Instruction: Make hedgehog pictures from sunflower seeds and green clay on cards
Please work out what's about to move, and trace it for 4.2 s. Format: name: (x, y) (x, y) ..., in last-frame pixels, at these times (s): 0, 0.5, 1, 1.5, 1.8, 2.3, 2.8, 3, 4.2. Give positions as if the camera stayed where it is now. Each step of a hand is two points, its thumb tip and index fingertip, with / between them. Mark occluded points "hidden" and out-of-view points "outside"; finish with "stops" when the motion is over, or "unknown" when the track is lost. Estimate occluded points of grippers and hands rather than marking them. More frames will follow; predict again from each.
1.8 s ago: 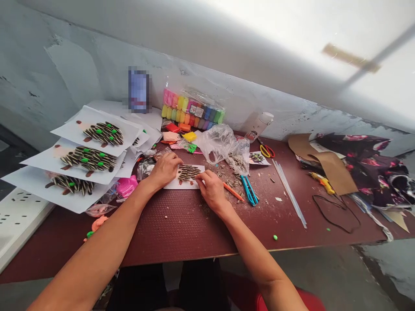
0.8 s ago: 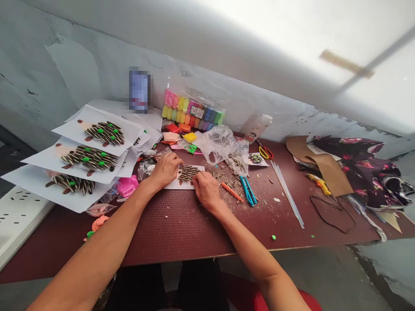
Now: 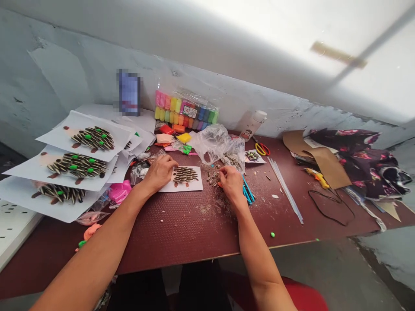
left hand: (171, 166)/(178, 168) (173, 168)/(184, 166) (181, 180)/(191, 181) (183, 180)/(192, 181) (183, 180)/(192, 181) (182, 178)/(193, 178) (169, 163)/(180, 157) (170, 166)/(181, 161) (169, 168)/(182, 161)
right hand: (221, 172)/(218, 173) (200, 179)/(196, 177) (196, 183)/(190, 180) (195, 184)/(189, 180) (194, 184)/(190, 180) (196, 182)/(192, 178) (211, 174)/(203, 168) (211, 177)/(201, 171) (186, 186)/(188, 165)

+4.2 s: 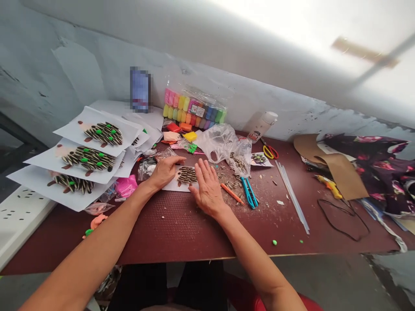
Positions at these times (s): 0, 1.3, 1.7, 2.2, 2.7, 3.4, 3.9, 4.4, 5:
right hand: (189, 185)/(192, 164) (169, 181)/(183, 163) (169, 181)/(183, 164) (170, 181)/(183, 164) (170, 183)/(185, 166) (177, 177)/(189, 161) (207, 164)/(210, 155) (177, 182)/(188, 162) (168, 190)/(182, 169)

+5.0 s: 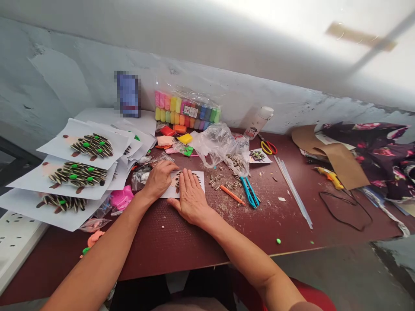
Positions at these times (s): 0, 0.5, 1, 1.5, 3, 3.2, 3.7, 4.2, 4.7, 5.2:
right hand: (166, 198)/(179, 174) (167, 197)/(180, 174) (205, 174)/(201, 169) (205, 172)/(201, 174) (207, 170)/(203, 170) (207, 171)/(203, 170) stops

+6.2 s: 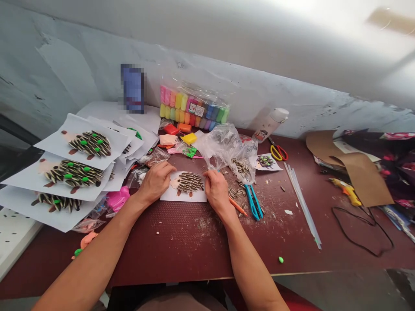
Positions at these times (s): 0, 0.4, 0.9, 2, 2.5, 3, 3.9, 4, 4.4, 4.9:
white card with sunflower-seed hedgehog: (186, 186) (185, 185) (186, 188) (185, 191) (185, 191) (184, 192) (178, 200) stops
small clear bag of green clay: (191, 152) (191, 152) (191, 152) (191, 152) (191, 152) (191, 152) (191, 152) (191, 152) (191, 152) (187, 141)
left hand: (168, 172)/(177, 173) (167, 171)/(175, 172) (169, 171)/(177, 172) (171, 170)/(177, 173) (173, 170)/(178, 172) (170, 170)/(180, 170) (172, 165)/(181, 162) (174, 166)/(181, 165) (173, 169)/(181, 169) (173, 167)/(182, 166)
right hand: (209, 178)/(201, 177) (208, 180)/(202, 179) (208, 178)/(201, 175) (209, 176)/(204, 175) (207, 175)/(203, 175) (211, 174)/(206, 170) (204, 174)/(200, 173) (203, 175)/(199, 174) (193, 166)/(190, 165) (189, 144)/(189, 144)

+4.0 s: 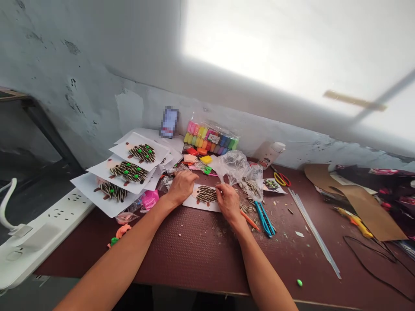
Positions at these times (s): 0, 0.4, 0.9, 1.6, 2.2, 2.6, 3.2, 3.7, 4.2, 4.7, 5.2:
small clear bag of green clay: (207, 170) (207, 170) (204, 160) (204, 187) (203, 190) (204, 188) (203, 186) stops
left hand: (193, 179)/(198, 180) (191, 182)/(197, 184) (192, 179)/(200, 180) (209, 179)/(205, 183) (207, 185)/(203, 186) (206, 184)/(205, 179) stops
right hand: (217, 189)/(213, 189) (209, 181)/(206, 180) (207, 162)/(205, 163) (214, 183)/(212, 186) (212, 185)/(210, 190) stops

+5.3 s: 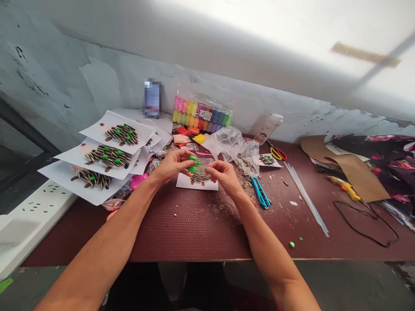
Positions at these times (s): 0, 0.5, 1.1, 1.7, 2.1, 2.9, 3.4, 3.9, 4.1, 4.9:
left hand: (199, 163)/(196, 159) (198, 163)/(196, 158) (198, 160)/(195, 158) (199, 163)/(196, 160) (199, 164)/(196, 160) (199, 162)/(201, 163) (198, 160)/(197, 158) (198, 159)/(198, 159) (199, 161)/(199, 158) (206, 164)/(200, 170)
right hand: (204, 167)/(207, 171) (204, 167)/(206, 173) (205, 166)/(202, 170) (204, 170)/(200, 171) (204, 172)/(199, 173) (207, 168)/(211, 171) (205, 168)/(211, 170) (210, 169)/(206, 168) (207, 168)/(207, 165) (209, 162)/(210, 165)

